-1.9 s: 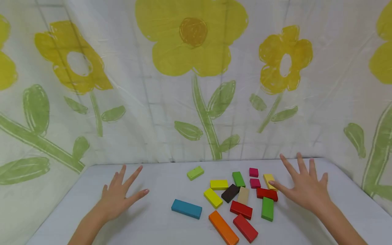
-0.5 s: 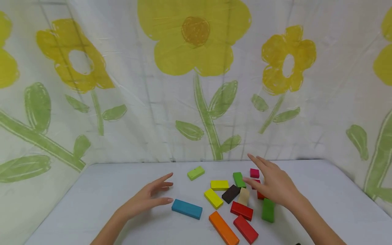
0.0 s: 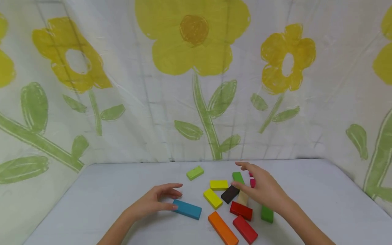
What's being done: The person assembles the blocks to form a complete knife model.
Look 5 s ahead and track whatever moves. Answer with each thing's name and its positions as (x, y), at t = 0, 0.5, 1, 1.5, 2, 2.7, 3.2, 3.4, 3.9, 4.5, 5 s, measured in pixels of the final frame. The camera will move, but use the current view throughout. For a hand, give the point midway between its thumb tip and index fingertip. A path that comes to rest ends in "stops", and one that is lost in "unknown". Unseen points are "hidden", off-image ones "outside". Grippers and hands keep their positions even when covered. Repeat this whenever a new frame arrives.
long blue block: (187, 209) (186, 209) (186, 208) (181, 204) (174, 202) (173, 202) (171, 202) stops
long orange block: (223, 229) (223, 229) (223, 229) (222, 230) (221, 229) (221, 228) (218, 221) (213, 215) (200, 193) (192, 187) (191, 194)
left hand: (177, 197) (179, 205) (179, 205) (175, 203) (167, 201) (170, 201) (169, 202) stops
right hand: (231, 176) (219, 205) (215, 220) (213, 225) (212, 226) (213, 226) (210, 218) (205, 213) (193, 193) (186, 187) (185, 194)

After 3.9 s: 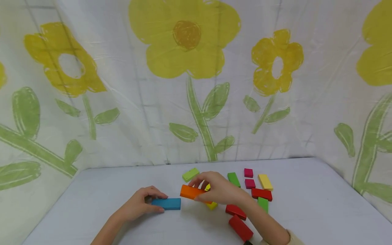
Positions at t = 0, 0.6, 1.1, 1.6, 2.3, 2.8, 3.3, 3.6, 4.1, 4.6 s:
long blue block: (166, 203) (166, 203) (165, 203) (162, 203) stops
long orange block: (196, 194) (188, 188) (187, 195) (187, 199) stops
left hand: (164, 203) (164, 202) (162, 202) (159, 202) (156, 202) unknown
right hand: (189, 194) (182, 188) (181, 195) (180, 201) (181, 203) (180, 204) (181, 204) (182, 202) (184, 196) (194, 189)

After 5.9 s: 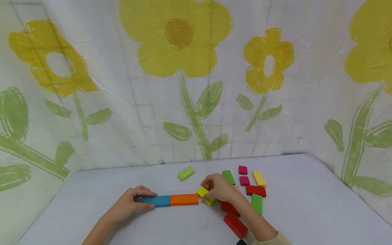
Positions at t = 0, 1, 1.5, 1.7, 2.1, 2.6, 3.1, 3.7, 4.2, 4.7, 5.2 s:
dark red block: (230, 208) (230, 208) (230, 208) (230, 208) (230, 208) (230, 208) (230, 208) (230, 208) (232, 207) (234, 203) (233, 196)
right hand: (200, 194) (207, 193) (204, 196) (203, 197) (202, 199) (201, 200) (208, 193) (224, 204) (229, 208) (231, 204) (229, 197)

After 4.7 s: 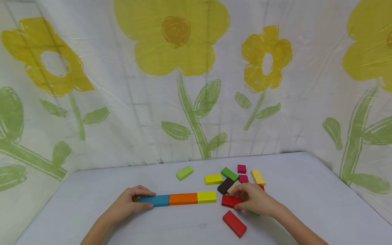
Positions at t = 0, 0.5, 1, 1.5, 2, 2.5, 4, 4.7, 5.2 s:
dark red block: (232, 202) (232, 195) (230, 192) (226, 195) stops
right hand: (229, 203) (228, 196) (228, 193) (225, 195) (225, 196) (225, 196) (226, 195) (240, 189) (249, 198)

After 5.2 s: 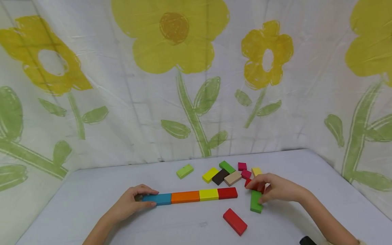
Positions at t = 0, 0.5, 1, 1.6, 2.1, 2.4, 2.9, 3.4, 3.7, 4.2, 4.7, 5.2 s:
green block: (256, 201) (257, 203) (251, 198) (248, 193) stops
right hand: (250, 196) (251, 201) (250, 198) (248, 193) (247, 191) (246, 192) (246, 192) (246, 192) (246, 190) (234, 198) (229, 216) (229, 216)

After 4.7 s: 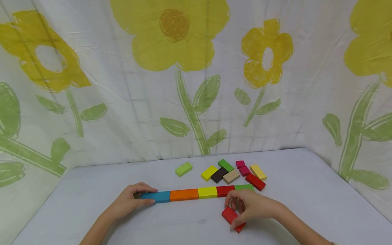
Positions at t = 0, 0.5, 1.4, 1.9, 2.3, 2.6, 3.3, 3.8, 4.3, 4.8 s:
red block: (233, 219) (233, 215) (232, 208) (215, 196) (202, 189) (195, 189) (189, 196) (189, 201) (189, 205) (189, 206)
left hand: (154, 196) (154, 196) (154, 196) (154, 196) (154, 196) (154, 196) (162, 194) stops
right hand: (227, 214) (228, 213) (229, 206) (211, 196) (198, 190) (191, 190) (185, 197) (185, 202) (185, 206) (186, 207)

